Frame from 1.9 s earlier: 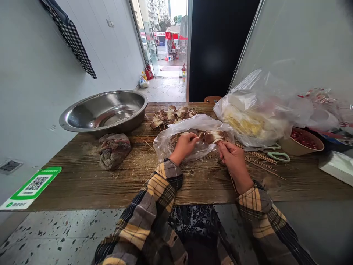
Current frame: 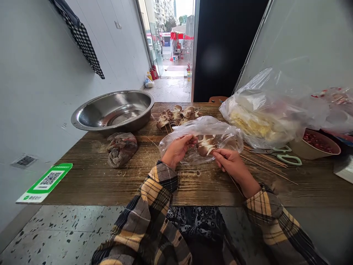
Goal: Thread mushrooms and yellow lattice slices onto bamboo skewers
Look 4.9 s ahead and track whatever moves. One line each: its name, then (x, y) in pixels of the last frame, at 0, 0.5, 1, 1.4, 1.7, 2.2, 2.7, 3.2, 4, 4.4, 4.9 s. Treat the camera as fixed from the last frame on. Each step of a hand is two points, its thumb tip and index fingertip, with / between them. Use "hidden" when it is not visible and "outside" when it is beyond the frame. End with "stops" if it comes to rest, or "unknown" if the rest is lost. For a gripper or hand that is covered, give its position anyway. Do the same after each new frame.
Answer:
bamboo skewer loaded with mushrooms: (208, 146) (206, 148) (207, 147) (207, 148) (206, 148) (204, 148) (202, 147) (203, 148) (195, 123) (187, 100) (164, 112)
small oyster mushroom piece: (196, 138) (196, 135) (197, 136) (198, 137) (198, 141) (198, 140) (197, 142) (197, 143) (188, 117) (180, 95) hidden
left hand: (194, 136)/(195, 138) (196, 137)/(195, 136) (199, 138)/(196, 139) (200, 140)/(198, 140) (201, 143)/(199, 143) (202, 139)/(203, 140) (201, 136)/(201, 140) (202, 139)/(201, 142) (193, 132)/(196, 137) (212, 153)/(209, 156) unknown
right hand: (213, 153)/(210, 157) (211, 154)/(209, 160) (211, 154)/(210, 160) (211, 154)/(209, 159) (211, 155)/(209, 160) (208, 154)/(207, 159) (208, 155)/(204, 154) (208, 154)/(202, 156) unknown

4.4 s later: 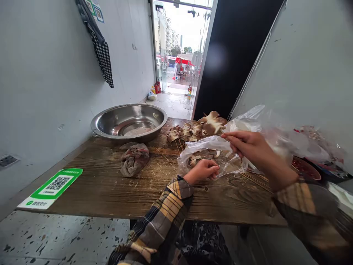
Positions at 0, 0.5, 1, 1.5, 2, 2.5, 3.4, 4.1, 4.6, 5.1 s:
bamboo skewer loaded with mushrooms: (213, 124) (182, 128) (184, 132) (188, 129) stops
thin bamboo skewer: hidden hidden hidden hidden hidden hidden (246, 171) (268, 170) (240, 174) (227, 169)
right hand: (226, 138)/(220, 139) (182, 131)/(183, 136) (190, 131)/(190, 136) (268, 156)/(264, 157) (246, 174)/(246, 175) (245, 174)/(245, 175) (246, 173)/(245, 173) (263, 167)/(256, 166) (229, 169)/(225, 167) (215, 166)/(212, 165)

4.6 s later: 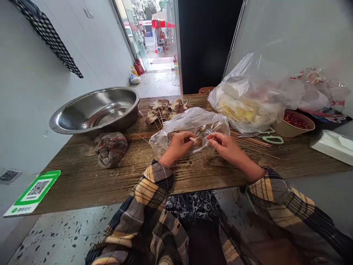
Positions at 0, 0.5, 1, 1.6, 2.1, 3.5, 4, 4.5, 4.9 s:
thin bamboo skewer: (221, 144) (207, 141) hidden hidden hidden hidden hidden hidden hidden
white-stemmed oyster mushroom: (196, 141) (191, 139) (191, 140) (191, 140) (192, 140) (191, 137) stops
right hand: (209, 141)/(206, 140) (194, 142)/(192, 141) (192, 139)/(192, 142) (191, 140)/(194, 144) (194, 140)/(195, 144) (194, 140)/(192, 140) stops

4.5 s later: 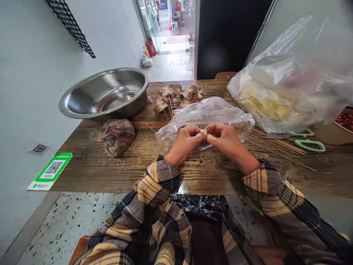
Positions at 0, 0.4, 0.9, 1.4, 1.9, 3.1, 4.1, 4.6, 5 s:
thin bamboo skewer: hidden hidden hidden hidden hidden hidden (222, 149) (226, 156) (227, 162)
white-stemmed oyster mushroom: (204, 133) (204, 131) (204, 133) (204, 131) (203, 132) (202, 130) (197, 131) (195, 133) (195, 134)
left hand: (208, 133)/(205, 138) (208, 133)/(204, 136) (208, 136)/(205, 138) (209, 136)/(208, 137) (206, 138)/(207, 139) (208, 132)/(204, 135) (199, 129)/(200, 130) (198, 128)/(198, 128) (199, 129)/(200, 131)
right hand: (207, 136)/(203, 135) (207, 136)/(204, 135) (207, 137)/(205, 137) (207, 135)/(202, 133) (203, 137)/(200, 133) (203, 133)/(202, 130) (210, 142)/(208, 144) (218, 146)/(207, 140) (216, 150)/(208, 143)

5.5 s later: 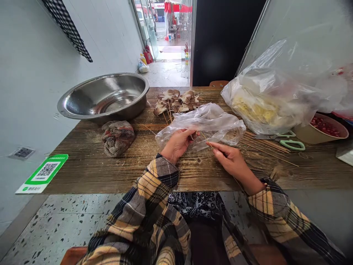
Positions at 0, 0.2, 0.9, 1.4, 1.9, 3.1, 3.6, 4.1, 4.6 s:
white-stemmed oyster mushroom: (195, 135) (195, 135) (201, 134) (205, 136) hidden (204, 140) (204, 140) (204, 139) (207, 137)
left hand: (198, 130)/(199, 131) (198, 131)/(199, 132) (204, 134)/(203, 135) (203, 131)/(206, 134) (201, 134)/(200, 135) (197, 130)/(197, 132) (198, 131)/(197, 134) (200, 132)/(199, 136) (205, 135)/(205, 137)

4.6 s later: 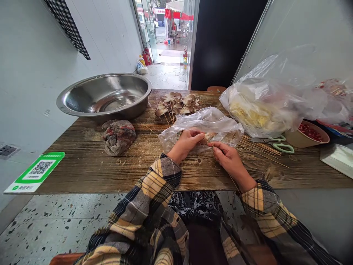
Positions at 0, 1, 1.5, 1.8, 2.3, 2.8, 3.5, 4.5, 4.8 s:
thin bamboo skewer: (222, 161) (229, 165) (259, 169) (258, 142) (226, 128) (231, 126) (237, 128) (252, 157) (272, 158)
white-stemmed oyster mushroom: (208, 138) (222, 145) (247, 153) (250, 124) (218, 117) (222, 110) (236, 109) (247, 138) (269, 134)
clear plastic bag of mushrooms: (201, 130) (201, 130) (205, 124) (198, 112) (196, 115) (203, 120) (207, 134) (209, 127) (205, 134)
left hand: (207, 135)/(207, 138) (221, 145)/(220, 149) (203, 121)/(209, 109) (205, 114)/(208, 103) (198, 123)/(199, 121) (207, 99)/(206, 103) (218, 113)/(213, 118) (208, 155)/(211, 142) (201, 175)/(205, 165)
right hand: (213, 148)/(208, 146) (220, 152)/(214, 154) (254, 163)/(243, 161) (254, 130)/(242, 132) (219, 120)/(215, 122) (226, 115)/(219, 116) (239, 110)/(228, 118) (248, 141)/(243, 143) (268, 140)/(260, 142)

